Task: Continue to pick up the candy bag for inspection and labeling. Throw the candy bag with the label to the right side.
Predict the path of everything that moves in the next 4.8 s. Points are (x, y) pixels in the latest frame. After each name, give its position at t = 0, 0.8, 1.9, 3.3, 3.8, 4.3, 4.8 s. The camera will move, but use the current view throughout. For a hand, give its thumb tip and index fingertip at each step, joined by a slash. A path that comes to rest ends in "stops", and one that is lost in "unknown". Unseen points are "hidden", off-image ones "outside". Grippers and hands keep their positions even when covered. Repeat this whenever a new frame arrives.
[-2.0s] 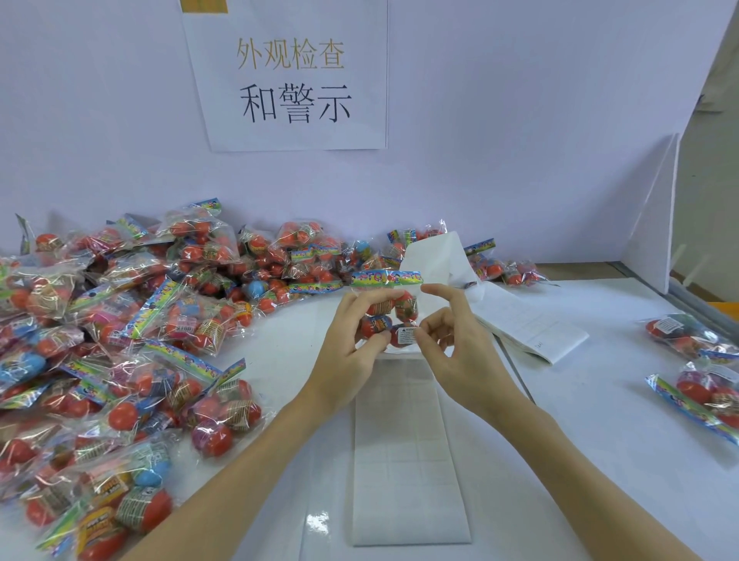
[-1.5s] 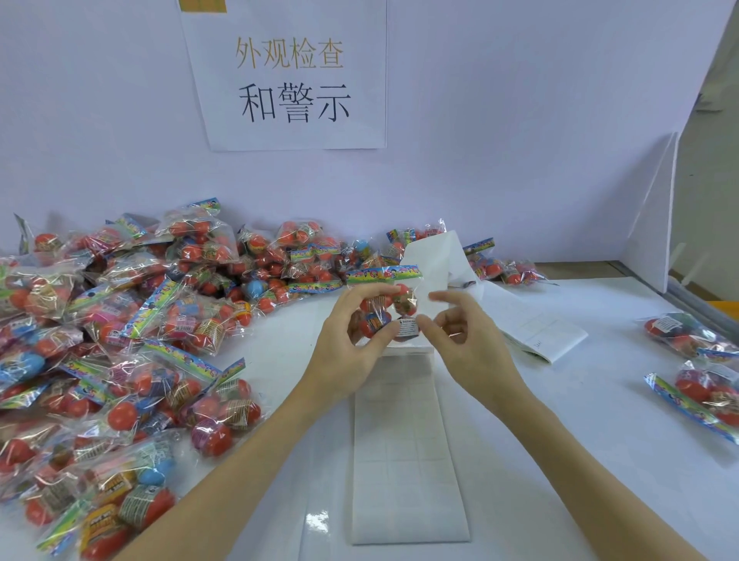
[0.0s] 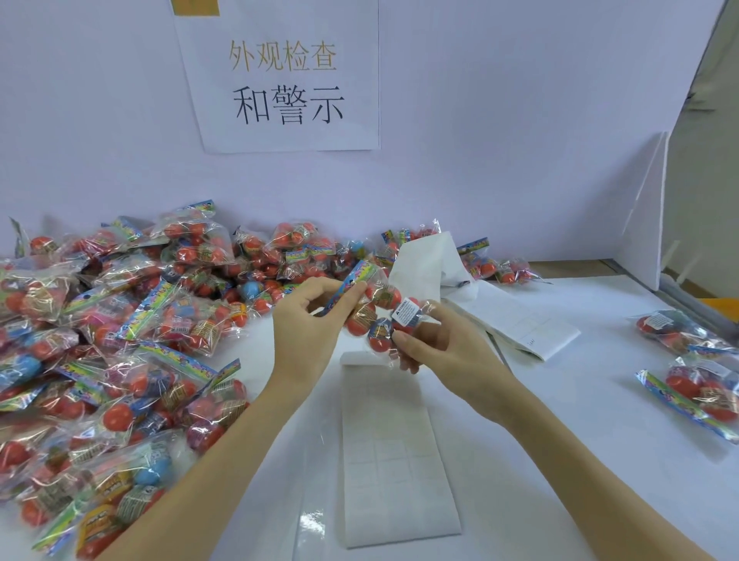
clear candy bag with red eggs: (185, 322) (185, 321) (406, 327) (394, 310) (411, 326) (397, 339) (384, 317)
left hand: (358, 286)/(355, 295) (275, 328)/(252, 298) (374, 297)/(395, 299) (369, 286)/(381, 289) (385, 304)/(395, 300) (382, 300)/(383, 309) (357, 283)/(363, 284)
right hand: (396, 337)/(394, 325) (451, 304)/(413, 272) (419, 304)/(404, 307) (420, 309)/(411, 313) (445, 285)/(419, 300) (424, 296)/(398, 311) (411, 311)/(402, 319)

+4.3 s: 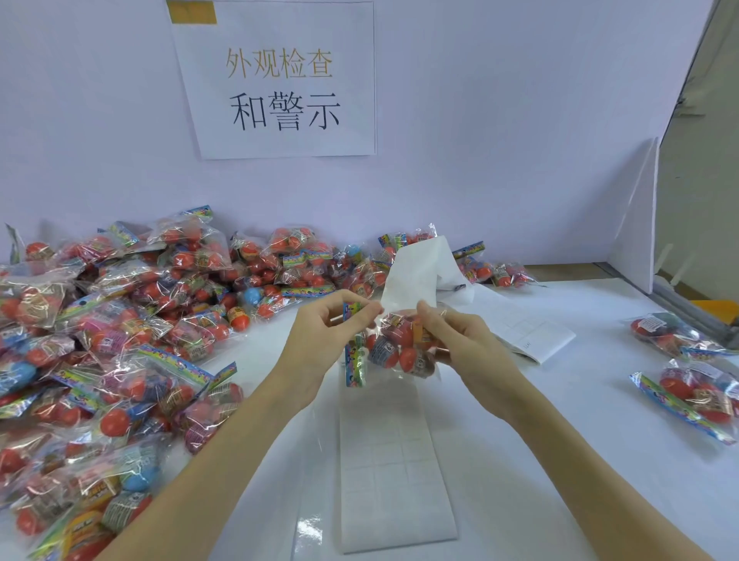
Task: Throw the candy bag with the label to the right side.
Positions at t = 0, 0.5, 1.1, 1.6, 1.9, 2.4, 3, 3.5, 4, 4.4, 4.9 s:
clear candy bag with red eggs: (393, 344) (380, 322) (385, 333) (396, 317) (393, 334) (373, 312) (368, 311) (385, 307) (373, 305) (329, 287) (338, 297)
left hand: (378, 305)/(379, 313) (354, 288)/(359, 289) (367, 293)/(376, 294) (376, 292)/(372, 272) (376, 298)/(372, 309) (338, 281)/(336, 304) (335, 276)/(335, 293) (387, 318)/(373, 284) (378, 304)/(348, 244) (330, 306)/(360, 311) (366, 314)/(369, 300)
right hand: (420, 300)/(394, 316) (407, 316)/(398, 323) (425, 302)/(396, 318) (412, 323)/(410, 307) (423, 306)/(397, 312) (405, 319)/(389, 316) (400, 326)/(391, 337) (401, 314)/(380, 341) (405, 314)/(387, 357) (402, 365)/(395, 349) (404, 350)/(398, 343)

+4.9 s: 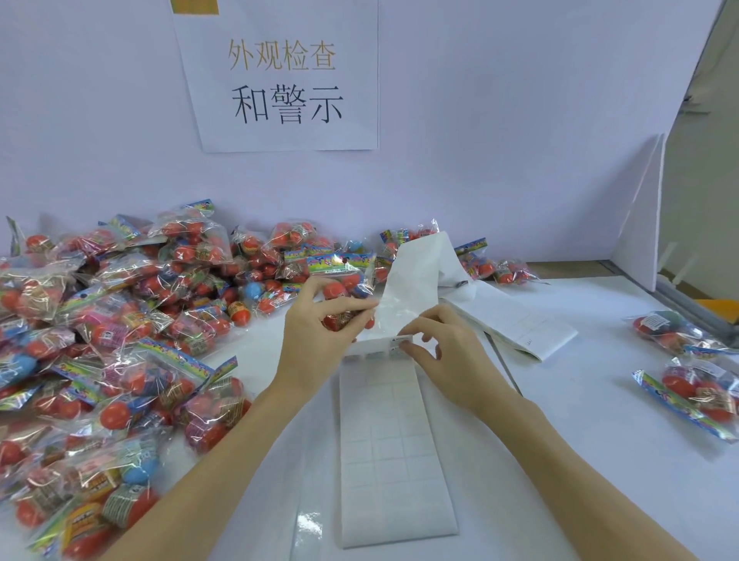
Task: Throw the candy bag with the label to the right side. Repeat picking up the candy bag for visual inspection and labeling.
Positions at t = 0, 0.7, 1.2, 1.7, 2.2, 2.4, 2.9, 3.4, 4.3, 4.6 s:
clear candy bag with red eggs: (339, 291) (354, 298) (356, 299) (330, 285) (373, 291) (375, 292) (374, 293) (369, 291) (388, 286) (387, 327)
long white label sheet: (393, 442) (387, 450) (387, 449) (382, 454) stops
small white printed sticker: (398, 353) (398, 353) (394, 348) (411, 317) (399, 321) (399, 322) (399, 322) (396, 315) (403, 320) (404, 316)
left hand: (368, 310)/(371, 295) (375, 331)/(375, 333) (372, 328)/(372, 337) (347, 303)/(356, 280) (383, 318)/(391, 280) (380, 317)/(394, 282) (395, 318)/(392, 281) (388, 310)/(385, 270) (401, 311)/(361, 234) (376, 290)/(373, 283)
right hand: (405, 346)/(400, 339) (405, 340)/(386, 332) (398, 341)/(386, 335) (423, 314)/(404, 306) (408, 316)/(410, 286) (409, 316)/(413, 288) (413, 316)/(413, 290) (421, 297)/(415, 295) (413, 313)/(399, 317) (411, 309)/(399, 310)

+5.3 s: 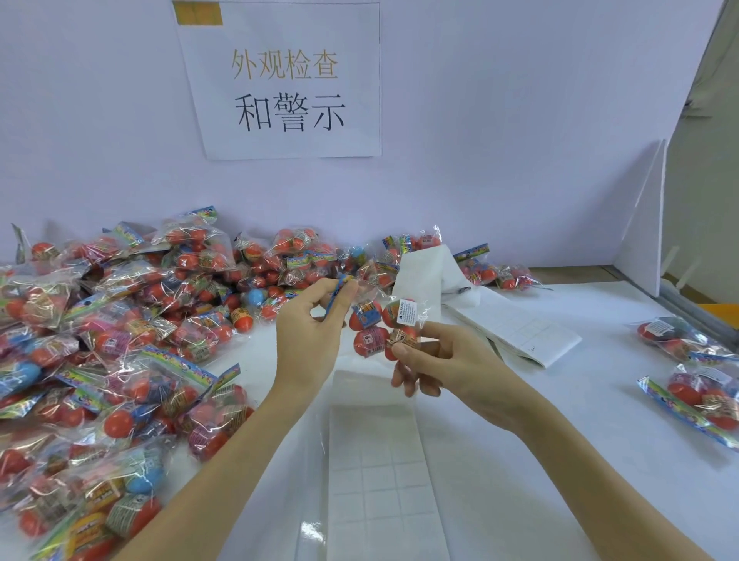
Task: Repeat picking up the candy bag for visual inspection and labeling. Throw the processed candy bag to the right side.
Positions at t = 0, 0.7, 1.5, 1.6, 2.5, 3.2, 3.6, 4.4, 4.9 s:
clear candy bag with red and pink eggs: (201, 334) (200, 330) (375, 322) (385, 333) (404, 342) (402, 320) (412, 306) (429, 301) (410, 336)
left hand: (350, 283)/(358, 292) (271, 333)/(248, 291) (343, 288)/(366, 284) (354, 290)/(376, 292) (365, 292)/(371, 318) (368, 290)/(373, 295) (399, 339)/(380, 292) (376, 305)/(395, 312) (384, 307)/(390, 318)
right hand: (393, 344)/(388, 350) (486, 281)/(432, 267) (441, 295)/(414, 296) (422, 303)/(397, 310) (425, 307)/(411, 312) (430, 325)/(412, 331) (447, 306)/(434, 320) (456, 297)/(434, 299) (434, 301)/(431, 334)

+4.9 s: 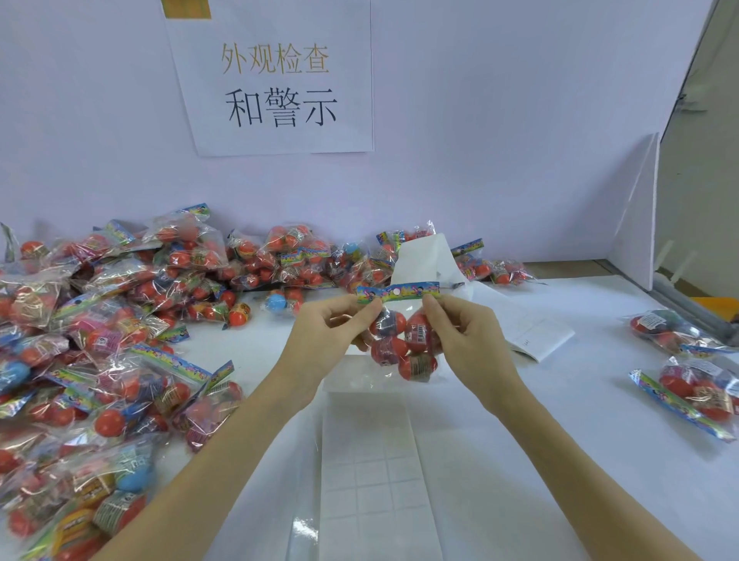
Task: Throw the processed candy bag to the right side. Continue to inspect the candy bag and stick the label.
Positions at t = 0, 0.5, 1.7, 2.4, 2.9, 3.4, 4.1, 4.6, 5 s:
clear candy bag with red and pink eggs: (401, 331) (385, 315) (368, 305) (327, 286) (352, 313) (354, 313) (354, 314) (339, 309) (354, 285)
long white label sheet: (373, 464) (373, 464) (373, 464) (373, 464) (384, 453) (380, 427) (379, 435) stops
small white printed sticker: hidden hidden hidden hidden (420, 360) (404, 335) (394, 335) (395, 322) (415, 302)
left hand: (376, 302)/(383, 313) (369, 294)/(375, 297) (332, 274)/(333, 319) (316, 282)/(303, 243) (391, 353)/(382, 324) (370, 325)/(371, 334) (363, 323)/(359, 340) (356, 311)/(358, 330) (346, 299)/(353, 264)
right hand: (427, 296)/(424, 330) (406, 317)/(398, 324) (387, 343)/(392, 330) (378, 383)/(377, 346) (419, 324)/(412, 319) (406, 343)/(402, 324) (404, 337)/(394, 327) (409, 319)/(403, 315) (425, 303)/(414, 287)

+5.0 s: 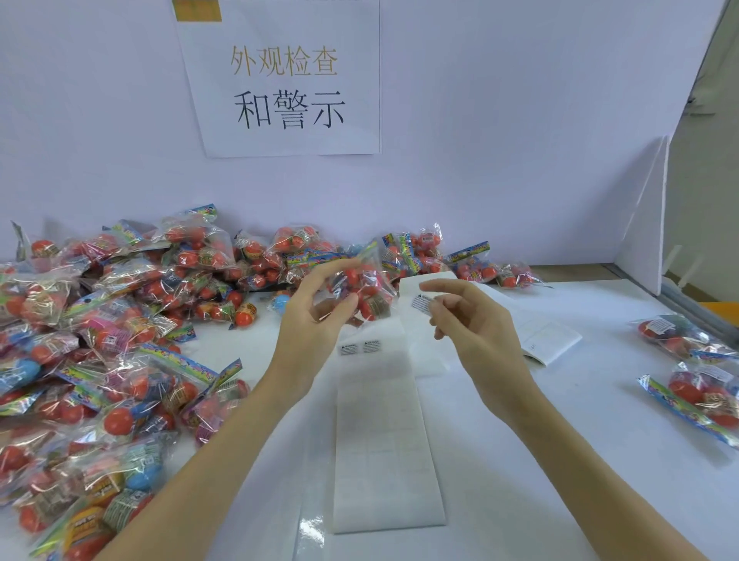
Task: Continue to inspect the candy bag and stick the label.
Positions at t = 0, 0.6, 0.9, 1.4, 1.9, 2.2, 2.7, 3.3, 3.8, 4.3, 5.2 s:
clear candy bag with red and pink eggs: (361, 287) (386, 310) (385, 310) (385, 307) (388, 298) (385, 298) (391, 326) (383, 312) (390, 319) hidden hidden
clear candy bag with blue and red eggs: (282, 303) (282, 303) (282, 303) (282, 303) (282, 303) (282, 303) (282, 303) (282, 303) (282, 303) (289, 307) (390, 337)
small white printed sticker: (423, 304) (403, 331) (401, 332) (403, 334) (409, 326) (404, 331) (429, 329) (413, 302) hidden hidden hidden
left hand: (353, 301)/(361, 266) (377, 316)/(394, 285) (386, 316)/(395, 286) (402, 326)/(395, 286) (401, 320)/(375, 252) (397, 321)/(361, 248) (358, 298)/(370, 308) (345, 288)/(352, 299) (332, 271)/(359, 301) (295, 326)/(273, 298) (380, 297)/(379, 308)
right hand: (432, 306)/(422, 289) (415, 324)/(413, 289) (414, 325)/(412, 289) (408, 324)/(422, 286) (407, 322)/(399, 345) (415, 319)/(394, 342) (433, 302)/(451, 350) (398, 342)/(392, 357) (417, 319)/(397, 343) (470, 292)/(440, 268) (417, 305)/(396, 305)

